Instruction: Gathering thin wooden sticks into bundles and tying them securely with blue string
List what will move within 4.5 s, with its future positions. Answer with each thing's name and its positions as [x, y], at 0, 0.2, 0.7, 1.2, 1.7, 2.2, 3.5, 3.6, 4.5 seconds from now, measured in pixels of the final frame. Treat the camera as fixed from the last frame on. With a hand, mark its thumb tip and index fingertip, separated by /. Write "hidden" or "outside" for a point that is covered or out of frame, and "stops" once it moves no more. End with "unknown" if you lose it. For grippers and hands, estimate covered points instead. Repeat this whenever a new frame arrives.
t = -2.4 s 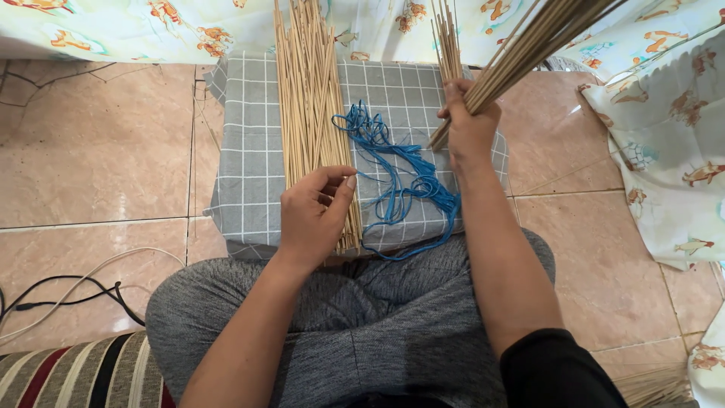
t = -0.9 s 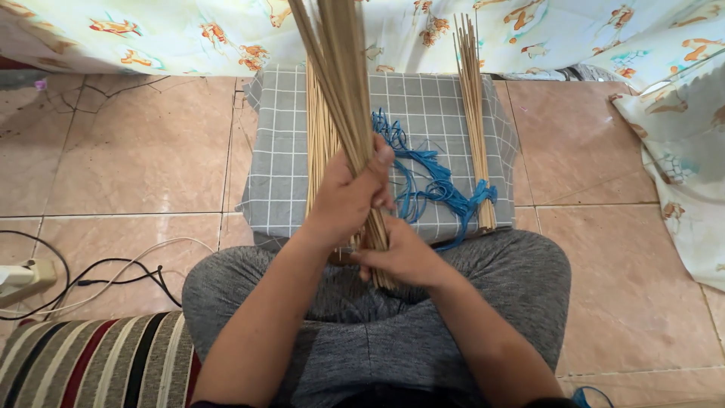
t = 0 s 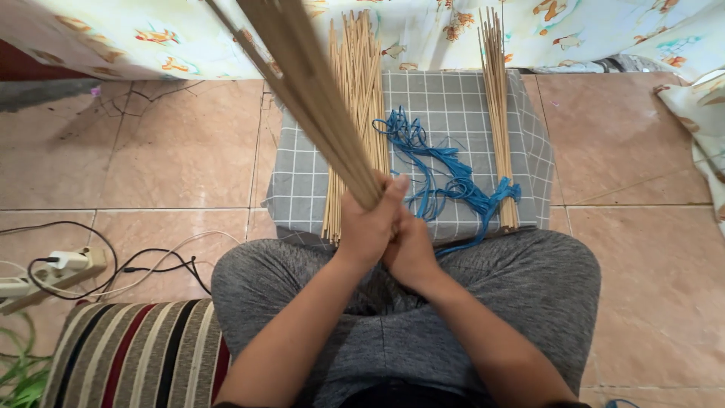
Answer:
handful bundle of thin wooden sticks: [317, 108] [270, 97] [276, 81] [269, 74] [273, 69] [406, 114] [345, 106] [339, 115] [293, 210]
left hand: [406, 176]/[397, 198] [351, 152]/[351, 178] [310, 134]/[310, 169] [304, 130]/[309, 163] [312, 124]/[317, 157] [425, 187]/[404, 213] [388, 161]/[396, 213] [389, 171]/[417, 186] [439, 285]/[444, 211]
right hand: [364, 237]/[371, 212] [347, 270]/[374, 178] [382, 237]/[395, 178] [388, 225]/[395, 188] [392, 221]/[401, 184] [440, 171]/[447, 127] [384, 245]/[393, 224] [385, 253]/[390, 225] [416, 275]/[427, 260]

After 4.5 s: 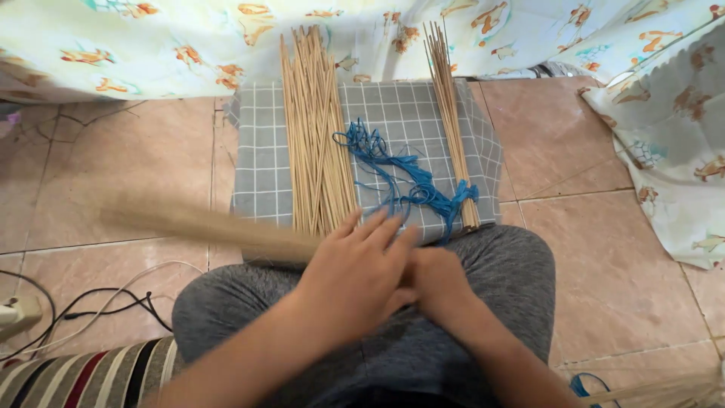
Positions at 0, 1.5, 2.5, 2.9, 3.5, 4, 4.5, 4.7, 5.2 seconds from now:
handful bundle of thin wooden sticks: [261, 236] [191, 259] [226, 210] [223, 191] [263, 139] [253, 136] [231, 132] [223, 130] [206, 142]
length of blue string: [425, 190] [427, 194] [411, 192] [427, 169] [406, 203] [473, 213] [501, 224] [496, 237] [383, 214]
left hand: [412, 295]/[409, 223] [355, 211]/[339, 201] [349, 179]/[332, 180] [295, 146]/[286, 166] [289, 158]/[271, 180] [274, 151]/[271, 167] [261, 145]/[260, 156] [247, 145]/[248, 155] [218, 157]/[224, 161]
right hand: [390, 288]/[399, 272] [425, 169]/[420, 167] [449, 189]/[430, 146] [509, 190]/[497, 151] [496, 253]/[486, 215] [599, 263]/[586, 218] [660, 324]/[660, 275] [616, 288]/[601, 257] [492, 266]/[503, 246]

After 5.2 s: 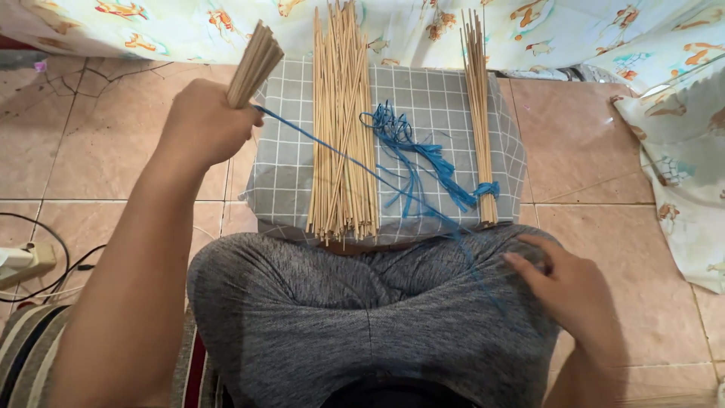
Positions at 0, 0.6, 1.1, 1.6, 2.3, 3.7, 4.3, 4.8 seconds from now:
handful bundle of thin wooden sticks: [238, 100] [225, 210] [294, 167] [242, 243] [240, 241] [364, 171] [219, 241] [227, 235]
length of blue string: [408, 195] [384, 184] [452, 204] [422, 187] [409, 184] [399, 187] [409, 168] [404, 182]
left hand: [248, 117]/[253, 123] [341, 182]/[328, 187] [314, 181]/[312, 194] [393, 263]/[364, 236] [408, 231]/[382, 223] [392, 186]/[382, 196] [381, 225]/[380, 203] [369, 214]/[387, 187]
right hand: [512, 259]/[523, 241] [396, 184]/[388, 190] [455, 188]/[447, 191] [414, 194]/[411, 184] [498, 152]/[446, 152] [384, 234]/[398, 177] [420, 186]/[410, 184] [412, 207]/[408, 214]

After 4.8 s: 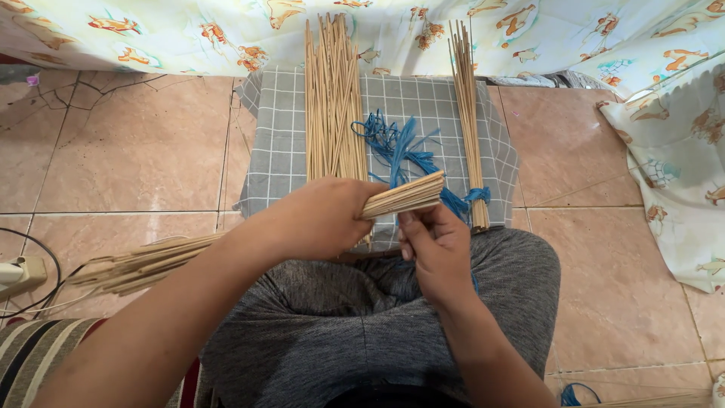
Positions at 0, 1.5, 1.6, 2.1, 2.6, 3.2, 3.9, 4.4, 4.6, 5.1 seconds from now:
handful bundle of thin wooden sticks: [221, 244] [213, 230] [213, 209] [206, 218] [225, 254] [215, 209] [201, 225] [204, 240] [205, 253] [185, 216]
length of blue string: [397, 187] [396, 212] [384, 223] [427, 232] [399, 219] [376, 191] [394, 203] [414, 267] [414, 255] [389, 243]
left hand: [362, 220]/[380, 192] [355, 187]/[360, 196] [347, 171]/[356, 169] [401, 243]/[387, 242] [396, 248]/[368, 256] [340, 200]/[338, 197] [362, 206]/[354, 209] [381, 263]/[369, 269] [383, 252]/[366, 256] [353, 235]/[338, 245]
right hand: [405, 211]/[401, 219] [403, 245]/[397, 228] [397, 268]/[393, 250] [436, 163]/[429, 158] [412, 230]/[409, 251] [411, 272]/[409, 260] [391, 291]/[386, 287] [455, 170]/[452, 154] [395, 223]/[386, 221] [490, 278]/[474, 257]

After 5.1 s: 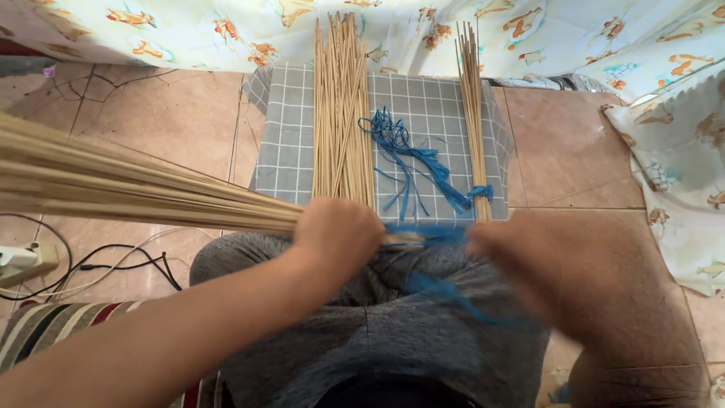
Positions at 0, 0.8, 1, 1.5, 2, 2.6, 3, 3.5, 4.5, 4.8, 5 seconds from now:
handful bundle of thin wooden sticks: [198, 201] [192, 201] [212, 219] [195, 190] [260, 211] [205, 193] [243, 216] [296, 230] [284, 231] [346, 212] [314, 246]
length of blue string: [397, 232] [400, 239] [435, 254] [396, 182] [448, 248] [399, 178] [452, 231] [458, 229] [469, 261] [417, 161] [412, 167]
left hand: [360, 225]/[345, 234] [365, 211]/[351, 218] [404, 249]/[392, 255] [371, 171]/[361, 164] [418, 247]/[407, 246] [370, 170]/[352, 173] [423, 218]/[412, 222] [458, 236]/[424, 203] [438, 276]/[432, 258] [410, 182]/[411, 134] [400, 185]/[398, 135]
right hand: [496, 265]/[480, 243] [469, 269]/[458, 248] [453, 165]/[443, 153] [425, 274]/[420, 252] [446, 183]/[438, 185] [441, 262]/[437, 242] [491, 164]/[482, 159] [441, 210]/[431, 213] [463, 190]/[459, 198] [431, 195]/[424, 208] [431, 196]/[423, 199]

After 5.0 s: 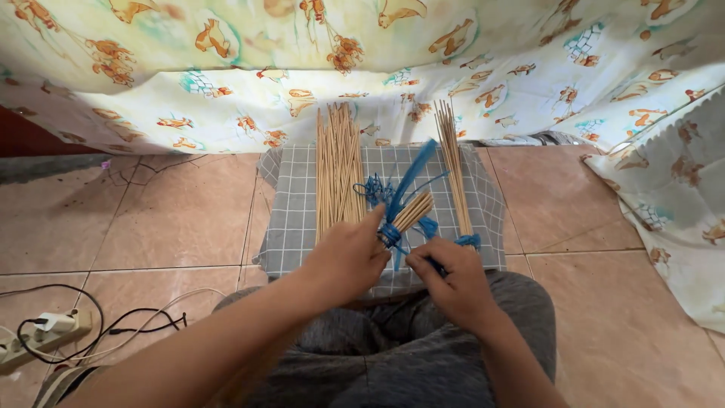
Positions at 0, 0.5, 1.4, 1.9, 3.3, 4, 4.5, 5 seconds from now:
handful bundle of thin wooden sticks: [306, 312] [359, 332] [369, 314] [364, 314] [366, 313] stops
length of blue string: [390, 235] [400, 234] [392, 228] [391, 228] [398, 224] [402, 221] [398, 224] [398, 226]
left hand: [379, 251]/[376, 208] [418, 234]/[420, 232] [379, 210]/[386, 209] [374, 205]/[388, 222] [402, 224]/[400, 218] [411, 225]/[407, 216] [412, 212]/[408, 220] [403, 215]/[398, 227]
right hand: [409, 259]/[404, 263] [408, 230]/[410, 249] [413, 213]/[409, 228] [426, 218]/[401, 209] [408, 224]/[411, 206] [398, 228]/[401, 213] [408, 221]/[412, 206] [406, 236]/[402, 207]

